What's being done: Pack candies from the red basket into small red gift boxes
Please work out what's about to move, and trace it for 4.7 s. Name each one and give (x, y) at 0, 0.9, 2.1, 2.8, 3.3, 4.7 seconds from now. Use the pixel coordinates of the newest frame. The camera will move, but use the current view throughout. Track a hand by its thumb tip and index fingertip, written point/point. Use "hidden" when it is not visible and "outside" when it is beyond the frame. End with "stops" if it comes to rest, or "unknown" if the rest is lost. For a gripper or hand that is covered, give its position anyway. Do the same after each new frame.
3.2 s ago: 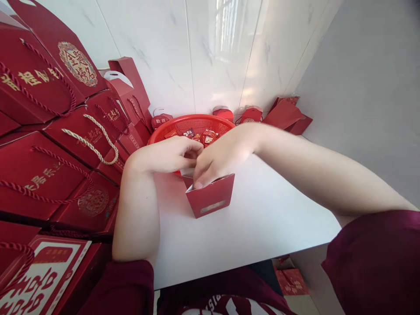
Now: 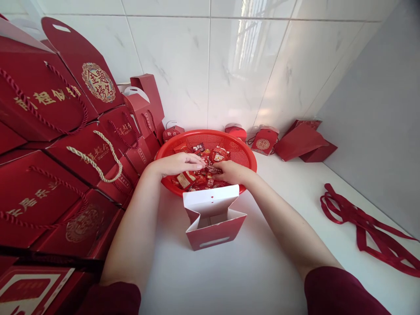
dark red candy packet with white label: (213, 170) (213, 160) (225, 200) (216, 218) stops
right hand: (213, 177)/(213, 176) (211, 163)/(213, 175) (231, 207)/(219, 207) (233, 168)/(229, 171) (223, 179)/(225, 180) (222, 186)/(217, 184)

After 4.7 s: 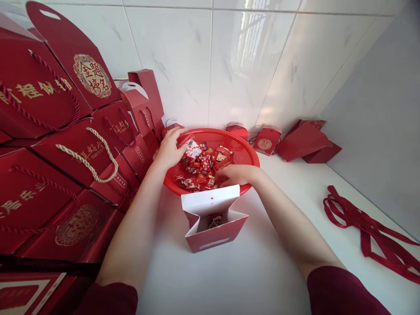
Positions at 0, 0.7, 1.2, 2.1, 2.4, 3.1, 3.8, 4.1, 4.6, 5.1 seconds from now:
red and white candy packet: hidden (223, 180) (216, 163) (216, 163) (212, 162) (215, 147) (219, 163) (222, 165) (220, 164) (214, 166)
white and red patterned candy packet: (193, 151) (192, 163) stops
left hand: (186, 145)/(188, 133) (183, 190)/(189, 181) (185, 193)/(188, 188) (200, 195)/(201, 194) (215, 170)/(207, 166) (214, 144)/(206, 146) (225, 163)/(218, 171) (226, 167)/(218, 172) (215, 167)/(212, 173) (211, 161)/(210, 175)
right hand: (223, 187)/(217, 185) (225, 190)/(213, 188) (220, 166)/(215, 160) (221, 162)/(215, 159) (218, 162)/(217, 159) (218, 157)/(216, 145) (218, 170)/(219, 160) (221, 170)/(220, 165) (219, 171)/(218, 165) (218, 171)/(216, 165)

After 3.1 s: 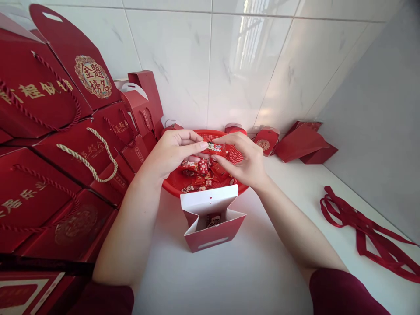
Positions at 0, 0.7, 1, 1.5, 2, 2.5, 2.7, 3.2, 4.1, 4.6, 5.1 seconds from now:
small red gift box: (213, 221) (213, 221) (213, 221) (213, 221) (213, 221) (213, 221) (213, 221) (213, 221) (213, 221) (213, 221) (223, 239)
dark red candy packet with white label: (214, 220) (214, 220) (214, 220) (214, 220) (214, 220) (214, 220) (214, 220) (214, 220) (214, 220) (214, 220) (212, 231)
red and white candy packet: (214, 148) (218, 163) (220, 165) (218, 164) (213, 166) (221, 170) (228, 173) (222, 167) (222, 178) (230, 186) hidden
left hand: (212, 145)/(205, 147) (224, 163)/(216, 171) (224, 166)/(217, 172) (213, 167)/(211, 173) (209, 161)/(209, 175) (217, 166)/(210, 180) (225, 169)/(209, 185) (215, 162)/(203, 180) (222, 184)/(200, 190) (214, 193)/(210, 189) (213, 255)/(229, 230)
right hand: (216, 157)/(215, 146) (216, 170)/(218, 160) (220, 170)/(219, 165) (218, 171)/(216, 164) (217, 171)/(214, 165) (224, 177)/(222, 169) (227, 181)/(230, 172) (217, 185)/(226, 167) (216, 189)/(215, 185) (232, 194)/(223, 191) unknown

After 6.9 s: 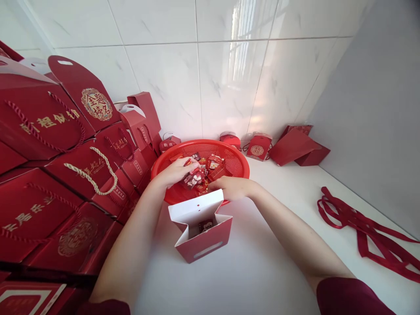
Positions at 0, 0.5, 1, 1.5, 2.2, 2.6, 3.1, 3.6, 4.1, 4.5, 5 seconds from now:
small red gift box: (201, 229) (201, 229) (201, 229) (207, 227) (217, 257) (209, 231) (206, 230) (203, 228) (202, 228) (203, 229) (183, 232)
red candy packet with white emblem: hidden (208, 173) (209, 173) (209, 170) (211, 168) (209, 187) (209, 187) (209, 187) (209, 187) (209, 187) hidden
white and red patterned candy packet: (192, 164) (194, 165) (189, 169) (185, 174) stops
left hand: (201, 163)/(198, 168) (205, 165)/(208, 167) (198, 163)/(198, 168) (194, 236)/(205, 229) (201, 275)/(226, 247) (193, 244)/(206, 201) (197, 213)/(192, 221) (198, 211)/(204, 220) (193, 216)/(197, 223) (201, 215)/(199, 224) (179, 214)/(153, 234)
right hand: (214, 197)/(216, 200) (203, 183)/(203, 186) (211, 174)/(209, 170) (211, 173)/(210, 165) (211, 174)/(210, 164) (210, 167)/(204, 171) (217, 215)/(205, 220) (202, 216)/(208, 219) (201, 219)/(207, 227) (204, 215)/(213, 222) (204, 200)/(217, 208)

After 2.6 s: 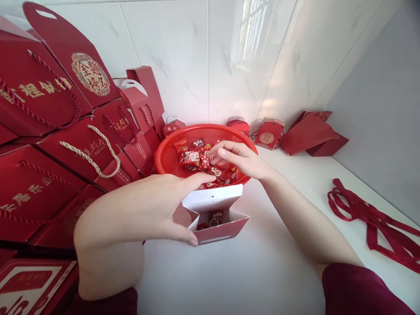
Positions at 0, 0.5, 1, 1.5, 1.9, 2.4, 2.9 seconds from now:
small red gift box: (215, 217) (212, 216) (208, 214) (208, 214) (208, 214) (188, 217) (191, 215)
left hand: (200, 230)/(214, 187) (203, 199)/(198, 207) (205, 197)/(210, 206) (200, 202)/(203, 209) (208, 201)/(206, 210) (185, 200)/(158, 219) (198, 189)/(196, 192)
right hand: (219, 150)/(211, 155) (225, 202)/(211, 206) (209, 202)/(215, 206) (209, 206)/(214, 214) (211, 201)/(219, 208) (214, 186)/(226, 195) (219, 194)/(230, 203)

